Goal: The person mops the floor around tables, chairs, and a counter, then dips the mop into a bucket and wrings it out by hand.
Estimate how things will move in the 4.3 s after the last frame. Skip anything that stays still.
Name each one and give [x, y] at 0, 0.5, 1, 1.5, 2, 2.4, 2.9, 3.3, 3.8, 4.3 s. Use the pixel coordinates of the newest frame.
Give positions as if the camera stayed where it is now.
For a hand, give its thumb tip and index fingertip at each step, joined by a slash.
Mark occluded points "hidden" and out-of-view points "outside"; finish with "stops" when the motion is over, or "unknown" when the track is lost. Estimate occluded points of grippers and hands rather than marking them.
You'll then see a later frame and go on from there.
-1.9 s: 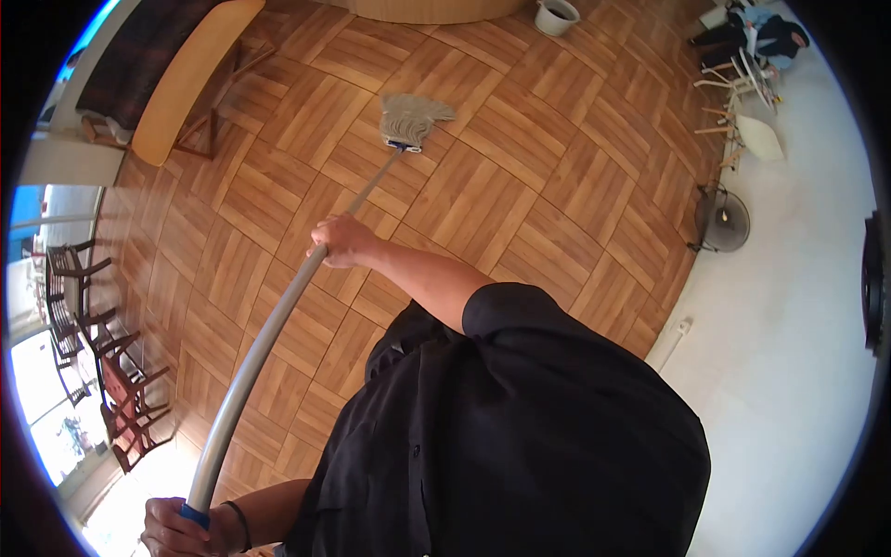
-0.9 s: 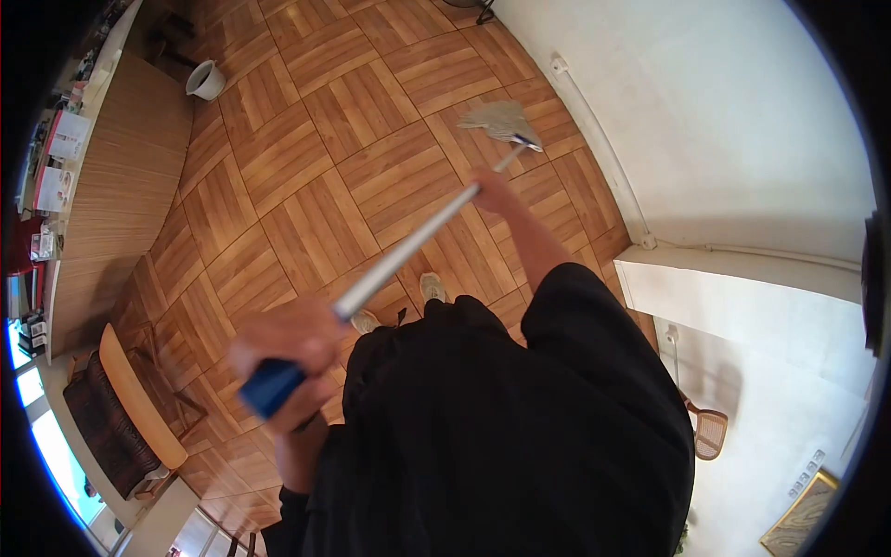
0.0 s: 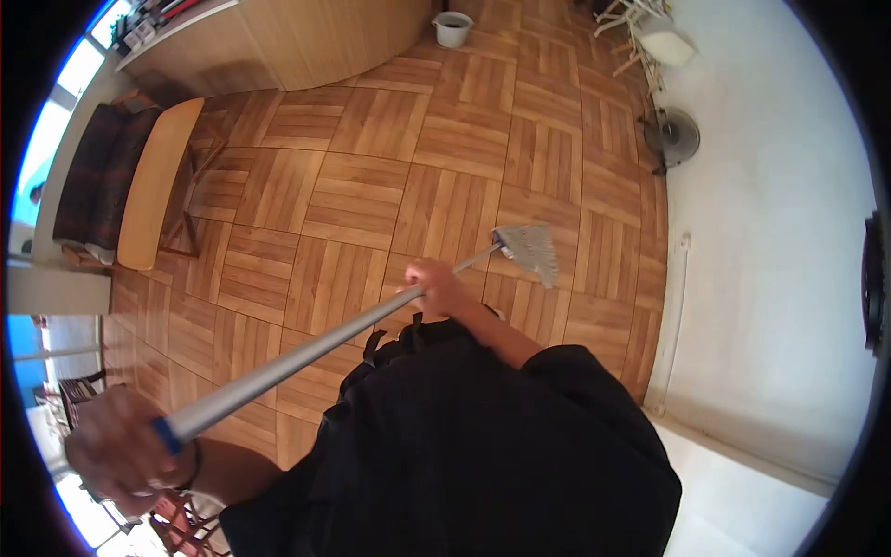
string mop with silver handle and blue clamp: [497, 245] [381, 170] [434, 18] [482, 9] outside outside outside outside outside outside
right hand: [408, 291]/[417, 287] [367, 263]/[374, 252] [385, 142]/[394, 145] [390, 30]/[402, 35] outside outside outside outside outside outside

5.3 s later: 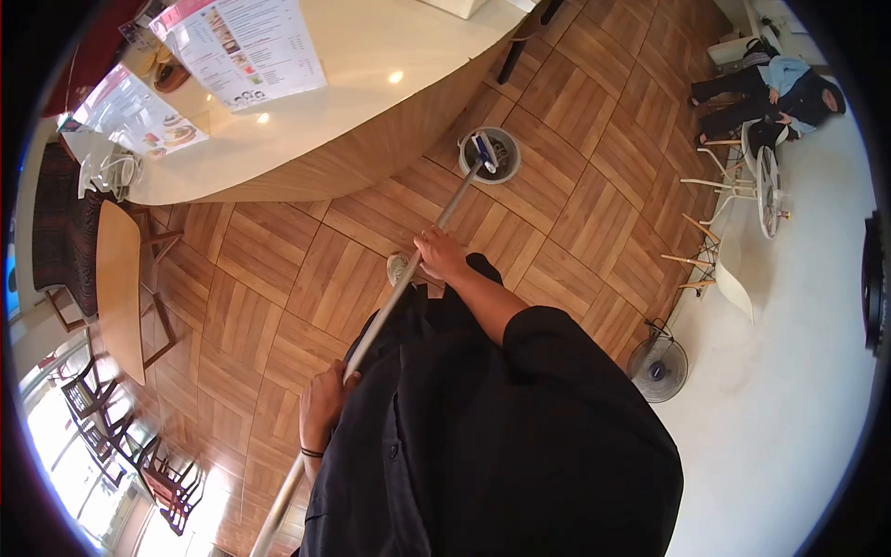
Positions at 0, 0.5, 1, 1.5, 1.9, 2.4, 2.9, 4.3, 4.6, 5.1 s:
string mop with silver handle and blue clamp: [482, 157] [539, 131] [554, 132] [526, 159] [531, 136] [505, 142] [513, 128] [525, 128] [526, 128] [520, 144]
left hand: [357, 375]/[344, 375] [470, 295]/[450, 307] [492, 275]/[476, 300] [491, 260]/[484, 269] [512, 212]/[508, 219] [504, 163]/[502, 167] [511, 152]/[513, 159] [526, 153]/[529, 161] stops
right hand: [424, 261]/[422, 245] [486, 217]/[480, 201] [512, 212]/[516, 197] [575, 272]/[583, 268] [578, 253]/[584, 261] [551, 243]/[563, 245] [547, 234]/[556, 233] [544, 233]/[551, 232] [542, 231]/[550, 233] [542, 150]/[511, 141]

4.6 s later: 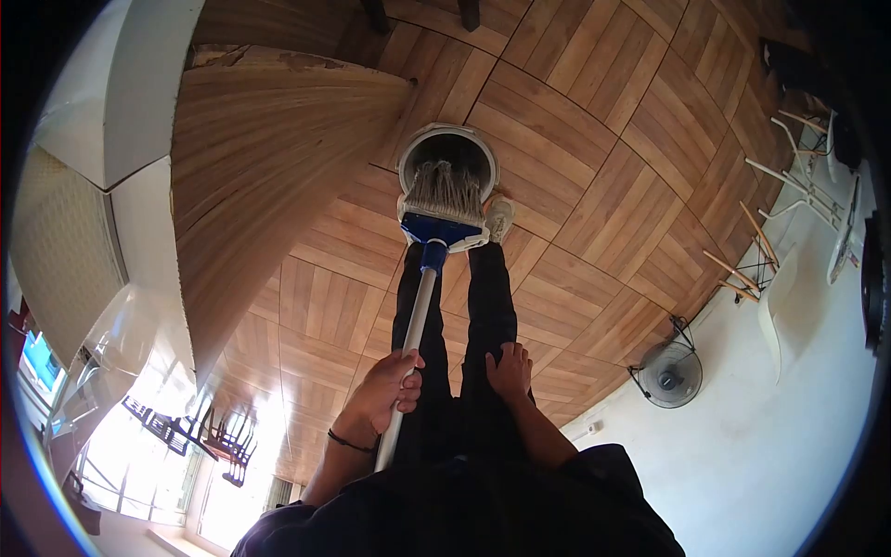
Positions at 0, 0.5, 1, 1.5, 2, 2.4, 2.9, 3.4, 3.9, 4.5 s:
string mop with silver handle and blue clamp: [434, 252] [441, 251] [440, 257] [440, 255] [441, 259] [445, 266] [445, 274] [446, 271] [437, 270] [436, 267]
left hand: [414, 349]/[419, 365] [416, 355]/[425, 369] [406, 364]/[426, 372] [406, 365]/[425, 373] [407, 362]/[426, 369] [391, 313]/[412, 316] [409, 196]/[440, 209] [450, 169]/[468, 181] [452, 181]/[450, 182] [450, 186]/[454, 199]
right hand: [489, 355]/[505, 348] [506, 215]/[451, 198] [488, 192]/[458, 181] [459, 190]/[436, 181] [453, 203]/[436, 198] [458, 210]/[445, 207] [459, 211]/[440, 209] [464, 204]/[436, 201] [450, 197]/[434, 201] [457, 196]/[439, 197]

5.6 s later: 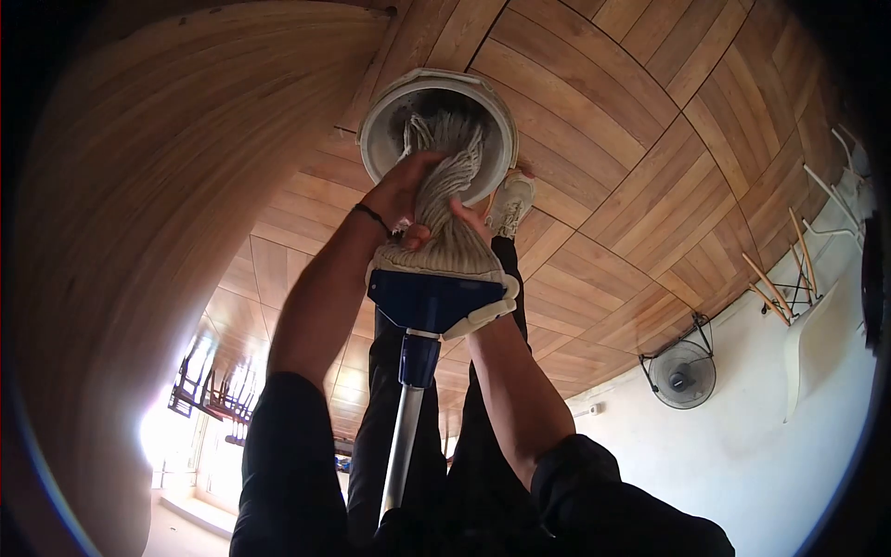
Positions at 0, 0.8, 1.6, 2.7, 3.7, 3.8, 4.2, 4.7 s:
string mop with silver handle and blue clamp: [423, 334] [424, 348] [437, 342] [416, 351] [432, 378] [433, 378] [438, 376] [427, 364]
left hand: [447, 152]/[464, 162] [461, 129]/[466, 144] [454, 138]/[451, 151] [451, 137]/[433, 130] [405, 113]/[470, 105] [404, 118]/[459, 97] [427, 111]/[455, 118] [461, 127]/[444, 126]
right hand: [455, 198]/[424, 206] [435, 220]/[422, 235] [435, 227]/[437, 240] [420, 213]/[411, 233] [441, 252]/[419, 262] [440, 255]/[418, 265] [448, 257]/[429, 271] [430, 227]/[421, 239]

